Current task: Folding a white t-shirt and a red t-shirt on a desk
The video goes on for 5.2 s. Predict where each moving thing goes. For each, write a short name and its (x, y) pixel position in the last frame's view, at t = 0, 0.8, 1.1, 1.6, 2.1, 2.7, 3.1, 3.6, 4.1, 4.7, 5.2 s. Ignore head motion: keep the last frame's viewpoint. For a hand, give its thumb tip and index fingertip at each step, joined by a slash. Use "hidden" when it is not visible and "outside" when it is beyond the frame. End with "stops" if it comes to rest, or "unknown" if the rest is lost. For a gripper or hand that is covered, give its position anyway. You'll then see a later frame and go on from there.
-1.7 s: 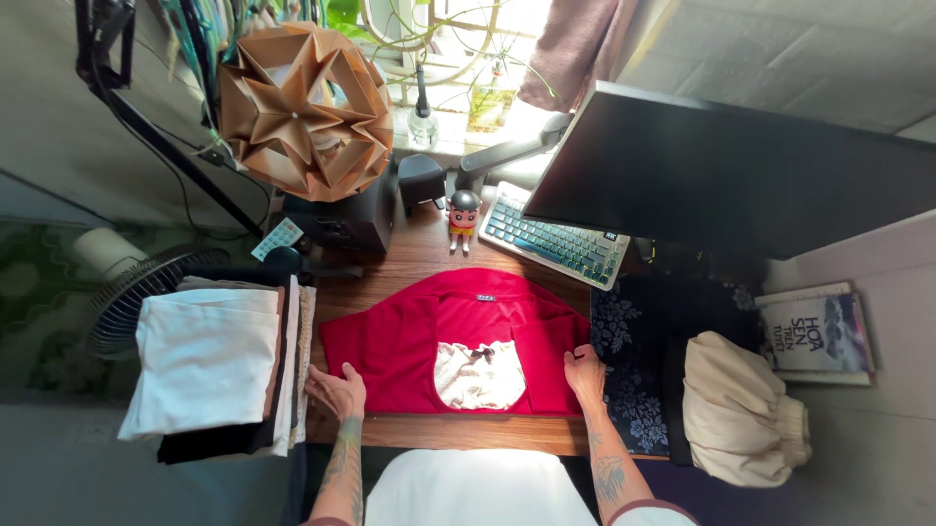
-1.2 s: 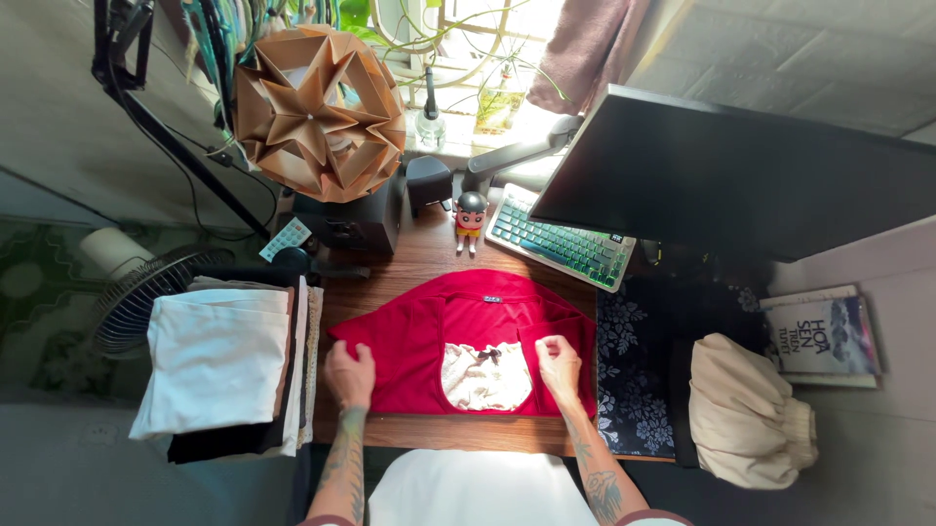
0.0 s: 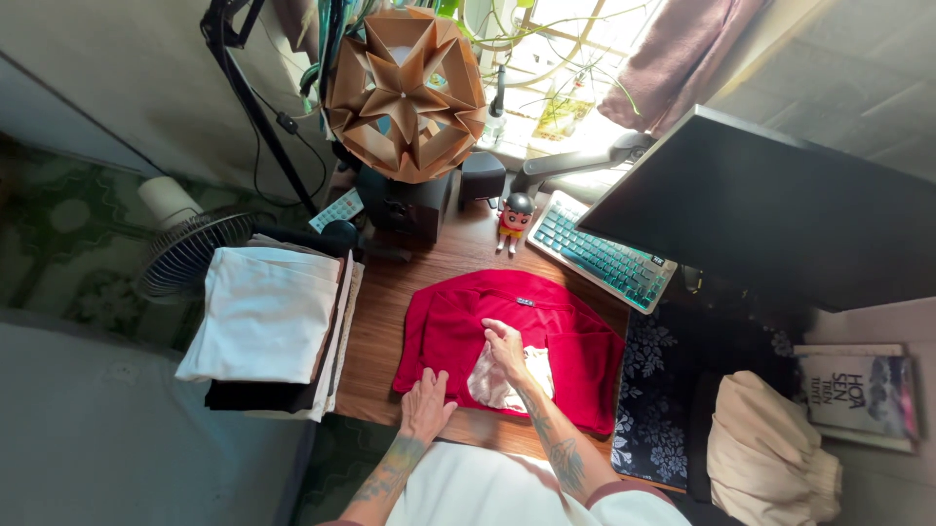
red shirt with cream bow panel: (506, 348) (507, 346) (509, 346) (508, 342) (511, 343) (501, 339) (490, 337) (489, 338) (493, 335) (489, 337) (511, 336)
left hand: (454, 402)/(446, 378) (430, 402)/(430, 390) (422, 399)/(419, 385) (440, 371)/(441, 362) (500, 391)/(516, 375) (520, 398)/(526, 383) (521, 399)/(519, 388) (511, 416)/(513, 401) (469, 376)/(474, 370) (432, 377)/(398, 359) (485, 383)/(483, 379)
right hand: (486, 331)/(480, 319) (465, 331)/(467, 318) (446, 341)/(446, 323) (581, 358)/(586, 350) (591, 372)/(609, 372) (564, 360)/(578, 333) (528, 354)/(533, 335) (525, 358)/(529, 335) (524, 389)/(532, 385) (512, 396)/(525, 401) (456, 341)/(467, 337)

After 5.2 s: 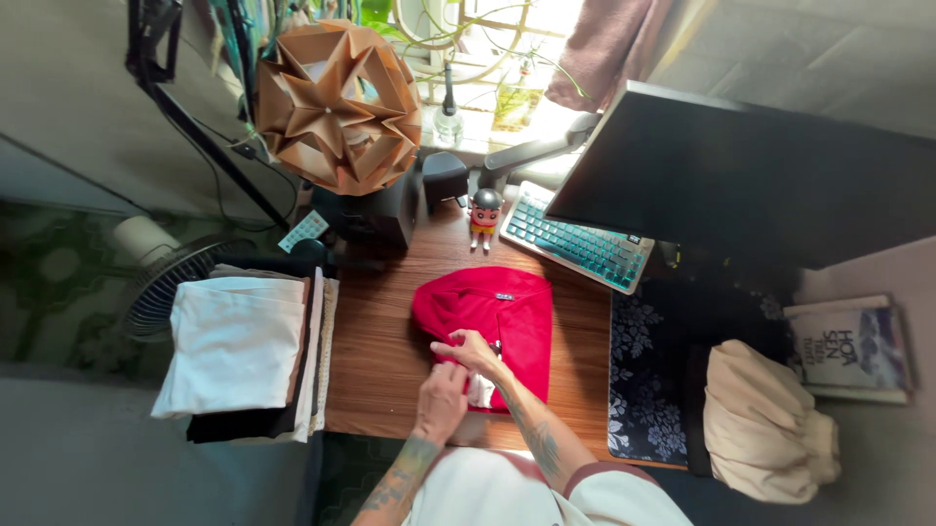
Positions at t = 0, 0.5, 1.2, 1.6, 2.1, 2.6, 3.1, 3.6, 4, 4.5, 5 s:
red shirt with cream bow panel: (487, 335) (497, 335) (499, 339) (500, 339) (496, 342) (498, 343) (499, 341) (499, 338) (499, 341) (501, 374) (504, 374)
left hand: (466, 384)/(463, 381) (485, 395)/(489, 393) (488, 413)/(494, 414) (473, 367)/(475, 362) (452, 292)/(441, 288) (460, 279)/(456, 268) (476, 301)/(475, 286) (482, 317)/(489, 313) (494, 359)/(514, 347) (506, 382)/(509, 385) (477, 341)/(473, 338)
right hand: (434, 346)/(447, 341) (466, 335)/(472, 316) (492, 307)/(496, 307) (489, 337)/(489, 334) (478, 411)/(483, 404) (481, 415)/(480, 401) (484, 414)/(481, 401) (496, 407)/(489, 399) (500, 404)/(493, 398) (506, 434)/(498, 424) (509, 354)/(502, 345)

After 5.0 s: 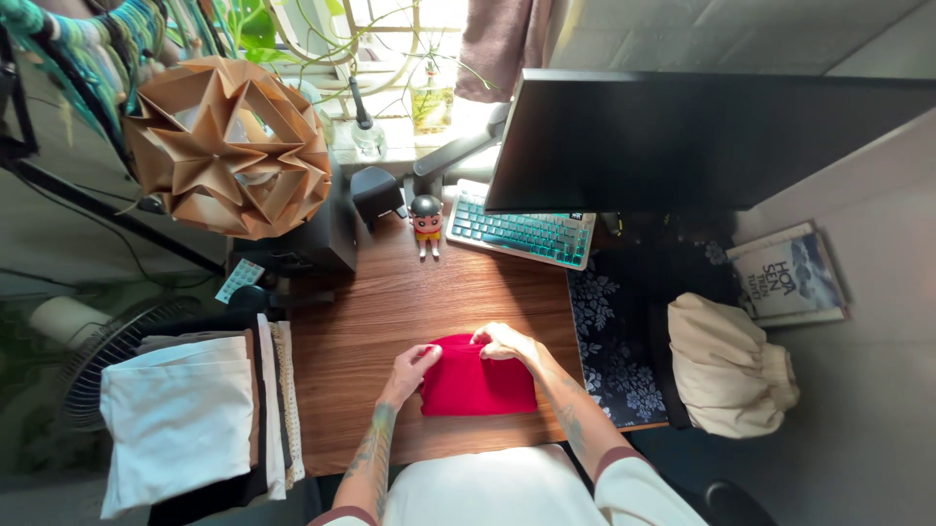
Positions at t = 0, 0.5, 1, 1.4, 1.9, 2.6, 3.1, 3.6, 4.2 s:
left hand: (444, 351)/(441, 348) (439, 347)/(433, 348) (453, 340)/(446, 328) (477, 349)/(477, 339) (450, 347)/(440, 338) (419, 340)/(422, 330) (425, 343)/(426, 342) (426, 351)/(401, 344) (466, 342)/(463, 336)
right hand: (479, 356)/(472, 348) (509, 356)/(517, 352) (518, 348)/(532, 350) (518, 351)/(525, 349) (514, 342)/(519, 331) (520, 334)/(531, 330) (519, 343)/(525, 340) (520, 348)/(542, 343) (515, 354)/(533, 346)

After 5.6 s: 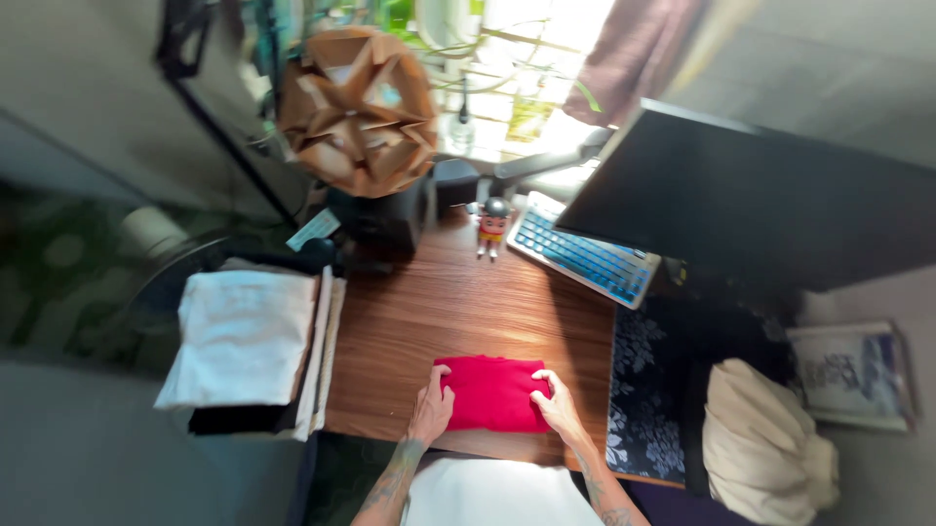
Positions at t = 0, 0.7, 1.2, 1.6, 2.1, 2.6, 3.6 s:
red shirt with cream bow panel: (491, 393) (264, 351) (246, 347) (264, 342) stops
left hand: (446, 389)/(448, 371) (220, 433)/(212, 420) (212, 418)/(204, 406) (228, 407)/(221, 396) (216, 428)/(192, 425) (186, 319)/(175, 334) (227, 315)/(215, 300)
right hand: (533, 394)/(531, 380) (289, 285)/(261, 280) (239, 281)/(214, 283) (259, 280)/(238, 274) (265, 276)/(258, 246) (291, 309)/(295, 314) (389, 344)/(413, 323)

